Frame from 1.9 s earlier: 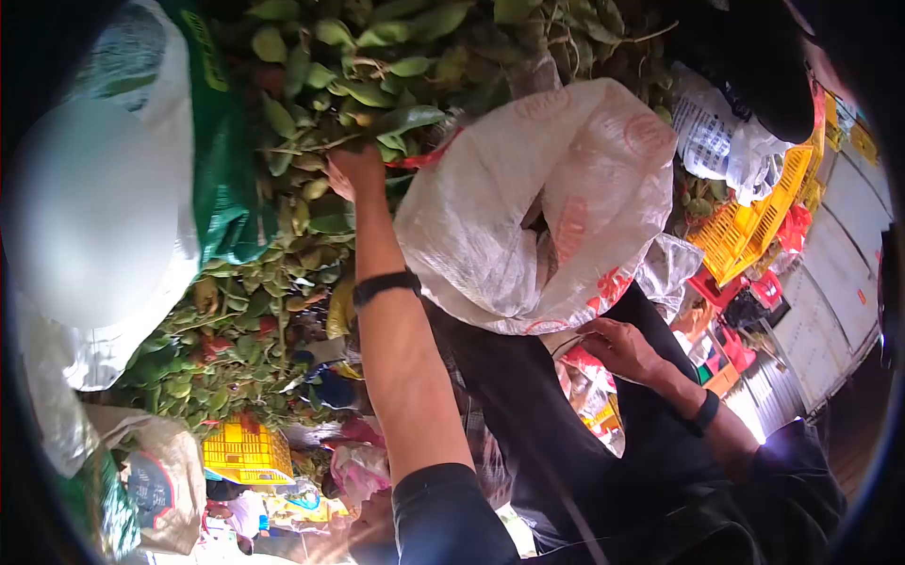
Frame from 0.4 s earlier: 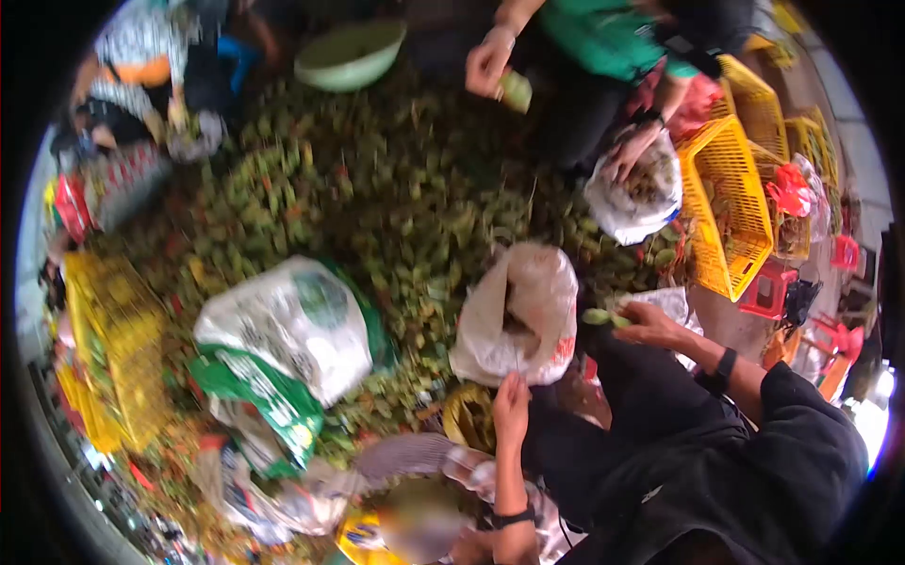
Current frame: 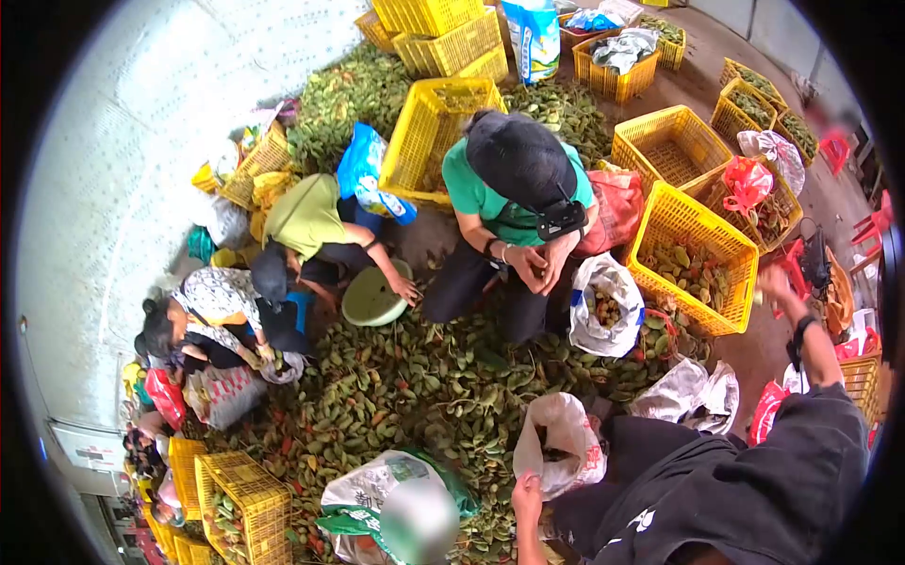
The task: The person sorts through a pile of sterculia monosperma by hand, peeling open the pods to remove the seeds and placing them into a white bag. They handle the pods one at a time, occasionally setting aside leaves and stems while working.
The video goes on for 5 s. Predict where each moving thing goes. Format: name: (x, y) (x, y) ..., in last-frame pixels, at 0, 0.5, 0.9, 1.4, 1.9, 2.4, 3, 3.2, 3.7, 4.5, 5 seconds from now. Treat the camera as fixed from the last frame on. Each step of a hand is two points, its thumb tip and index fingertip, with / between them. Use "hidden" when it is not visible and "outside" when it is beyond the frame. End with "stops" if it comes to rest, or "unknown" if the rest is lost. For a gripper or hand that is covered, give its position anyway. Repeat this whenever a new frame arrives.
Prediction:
sprig of spotted green pods: hidden hidden hidden hidden hidden hidden (473, 477) (482, 485) (552, 440) hidden hidden
left hand: (534, 480)/(527, 471) (560, 499)/(555, 495) (522, 507)/(521, 504) (496, 453)/(488, 461) (487, 468)/(476, 468) (484, 455)/(471, 442) (472, 484)/(470, 479) (477, 491)/(475, 484) (566, 456)/(558, 448) (585, 471)/(576, 462) (556, 494)/(548, 490)
right hand: (756, 283)/(760, 286) (693, 208)/(689, 209) (587, 463)/(584, 460) (590, 486)/(590, 484) (551, 474)/(549, 472) (570, 488)/(566, 485) (554, 484)/(552, 482) (526, 477)/(528, 471) (552, 449)/(547, 429) (689, 146)/(679, 140) (572, 455)/(566, 451)

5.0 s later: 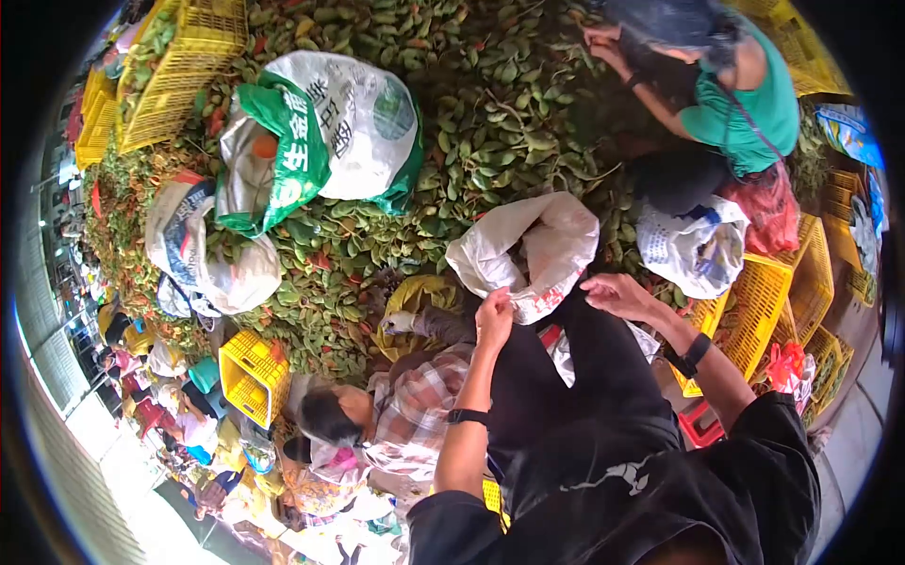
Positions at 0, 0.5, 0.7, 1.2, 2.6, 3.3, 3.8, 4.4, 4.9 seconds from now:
white woven bag with red print: (526, 256) (530, 262) (543, 297) (532, 278) (537, 263) (527, 257) (533, 262) stops
yellow-orange pod: hidden hidden (477, 220) (477, 220) (533, 283) (452, 231) hidden hidden hidden
left hand: (508, 302)/(504, 289) (499, 274)/(488, 255) (508, 305)/(515, 286) (487, 232)/(476, 217) (528, 284)/(530, 300) (440, 252)/(442, 247) (290, 196)/(282, 186) (457, 210)/(440, 204) (453, 222)/(436, 221)
right hand: (591, 301)/(585, 288) (530, 239)/(520, 224) (549, 281)/(546, 276) (533, 247)/(538, 242) (544, 270)/(545, 250) (533, 267)/(531, 270) (530, 307)/(531, 307) (531, 305)/(532, 305) (527, 299)/(528, 299)

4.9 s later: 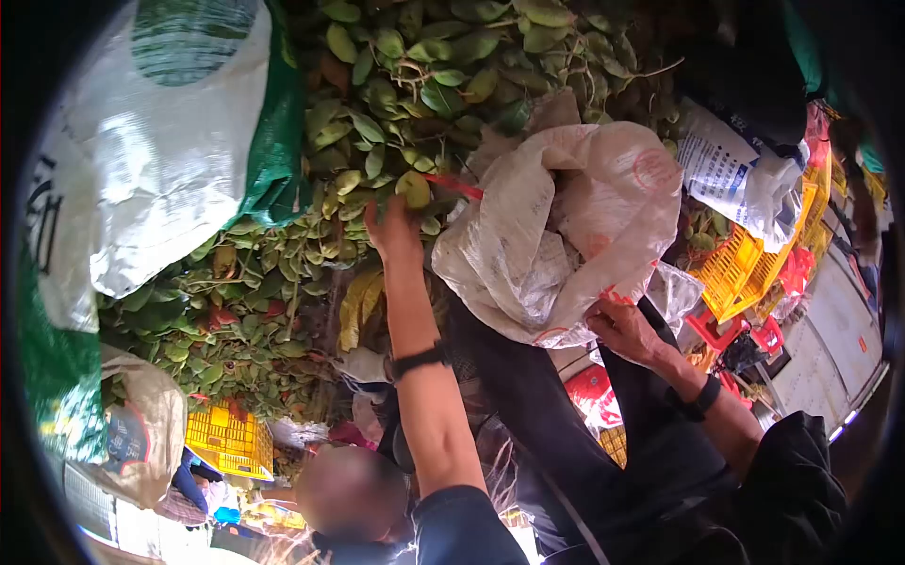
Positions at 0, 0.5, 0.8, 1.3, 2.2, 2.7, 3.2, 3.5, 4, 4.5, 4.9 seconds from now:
yellow-green pod with dark seeds: (413, 189) (596, 300) (624, 306) (655, 281) (604, 315) (567, 324) (557, 324) (598, 325) (748, 449) (759, 456) (708, 425)
light green pod: hidden hidden hidden hidden hidden hidden (365, 232) (488, 293) (789, 423) (783, 444) (731, 418)
left hand: (402, 197)/(365, 198) (597, 323)/(574, 285) (595, 290)/(606, 282) (660, 282)/(644, 247) (373, 233)/(360, 231) (402, 228)/(377, 222) (351, 233)/(352, 236) (423, 304)/(452, 272) (725, 482)/(729, 430) (747, 473)/(740, 444) (690, 435)/(683, 427)
right hand: (593, 322)/(592, 317) (615, 296)/(584, 289) (666, 306)/(630, 285) (679, 302)/(661, 267) (605, 312)/(594, 306) (561, 325)/(556, 317) (555, 325)/(549, 314) (555, 323)/(555, 283) (779, 460)/(763, 417) (769, 477)/(774, 431) (714, 453)/(725, 401)

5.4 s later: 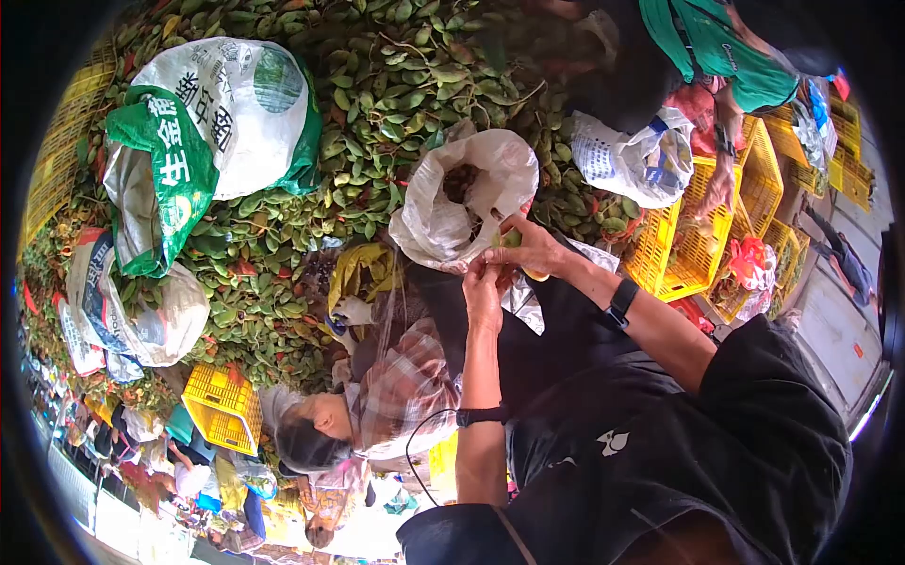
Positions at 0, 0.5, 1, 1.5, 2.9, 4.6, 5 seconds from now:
yellow-green pod with dark seeds: (530, 268) (529, 276) (547, 282) hidden (534, 298) (114, 261) hidden
light green pod: (509, 240) (499, 256) (507, 253) (521, 283) (491, 266) (109, 270) hidden
left hand: (494, 254)/(496, 251) (474, 249)/(487, 245) (498, 251)/(489, 238) (540, 292)/(535, 279) (500, 282)/(480, 259) (126, 268)/(121, 268) (246, 222)/(229, 207)
right hand: (491, 255)/(503, 231) (505, 262)/(502, 241) (519, 259)/(514, 240) (553, 299)/(533, 240) (491, 264)/(482, 246) (445, 280)/(447, 275) (466, 284)/(468, 281)

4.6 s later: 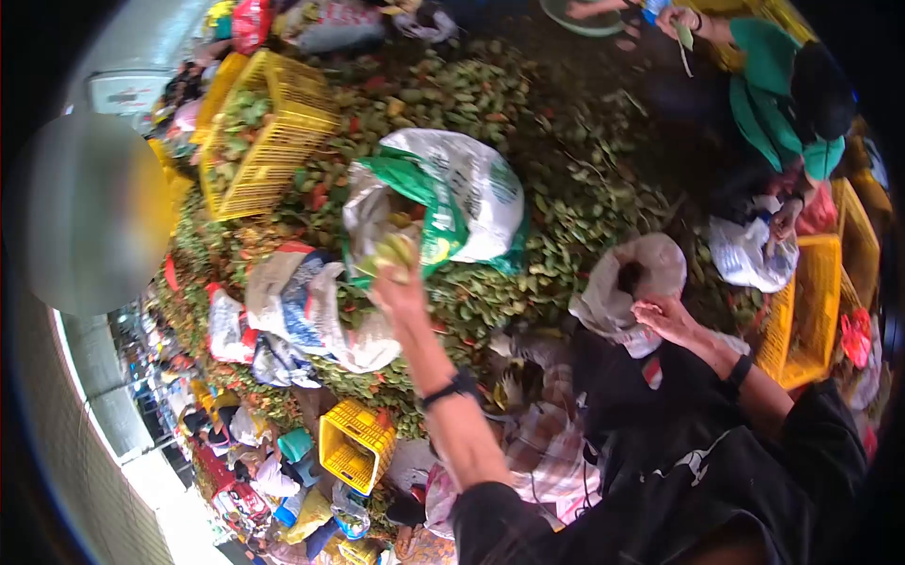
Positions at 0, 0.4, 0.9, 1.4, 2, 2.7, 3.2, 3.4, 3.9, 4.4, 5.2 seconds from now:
pair of green pods on a stem: hidden hidden hidden (561, 245) (573, 233) (656, 274) (696, 307) (688, 314) (674, 323) (650, 337) (634, 324)
left hand: (408, 263)/(396, 264) (503, 267)/(492, 254) (556, 246)/(547, 247) (553, 248)/(547, 241) (565, 239)/(558, 230) (666, 285)/(639, 261) (711, 313)/(678, 294) (696, 312)/(665, 303) (688, 325)/(662, 309) (660, 344)/(641, 327) (637, 329)/(617, 315)
right hand: (637, 314)/(637, 314) (640, 338)/(641, 338) (644, 348)/(643, 349) (637, 343)/(636, 344) (630, 306)/(628, 306) (674, 267)/(664, 260) (713, 304)/(700, 282) (715, 320)/(700, 300) (693, 324)/(684, 309) (662, 341)/(657, 324) (653, 321)/(646, 300)

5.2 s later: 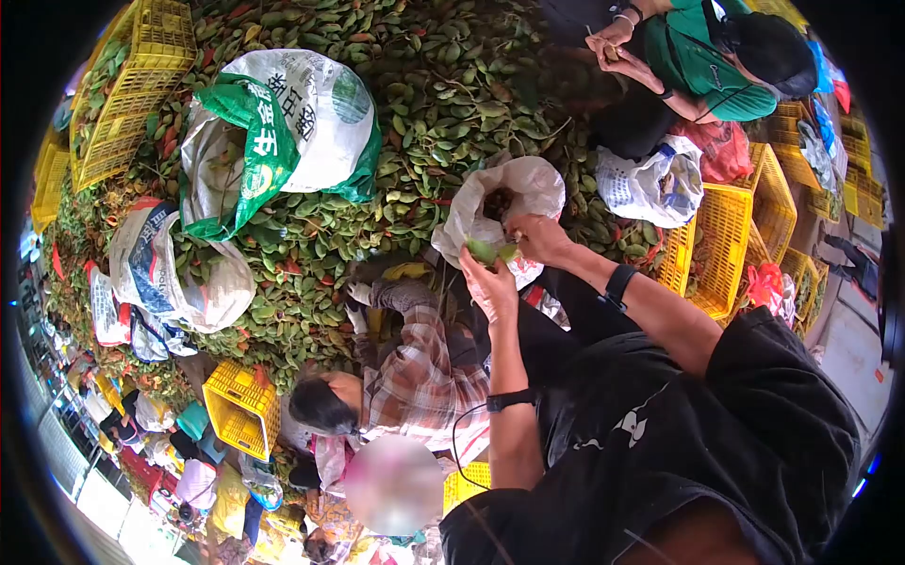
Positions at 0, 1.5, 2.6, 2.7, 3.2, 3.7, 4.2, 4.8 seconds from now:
pair of green pods on a stem: (491, 251) (522, 269) (513, 264) (508, 268) (478, 262) (180, 192) hidden hidden
left hand: (495, 258)/(467, 241) (510, 269)/(512, 257) (510, 258)/(518, 260) (506, 262)/(517, 261) (464, 260)/(482, 239) (161, 219)/(177, 187) (350, 179)/(344, 168) (408, 195)/(406, 200)
right hand: (517, 248)/(509, 225) (520, 269)/(521, 250) (536, 240)/(528, 241) (538, 248)/(520, 251) (481, 272)/(468, 236) (459, 254)/(458, 241) (505, 275)/(502, 269) (517, 280)/(515, 280)

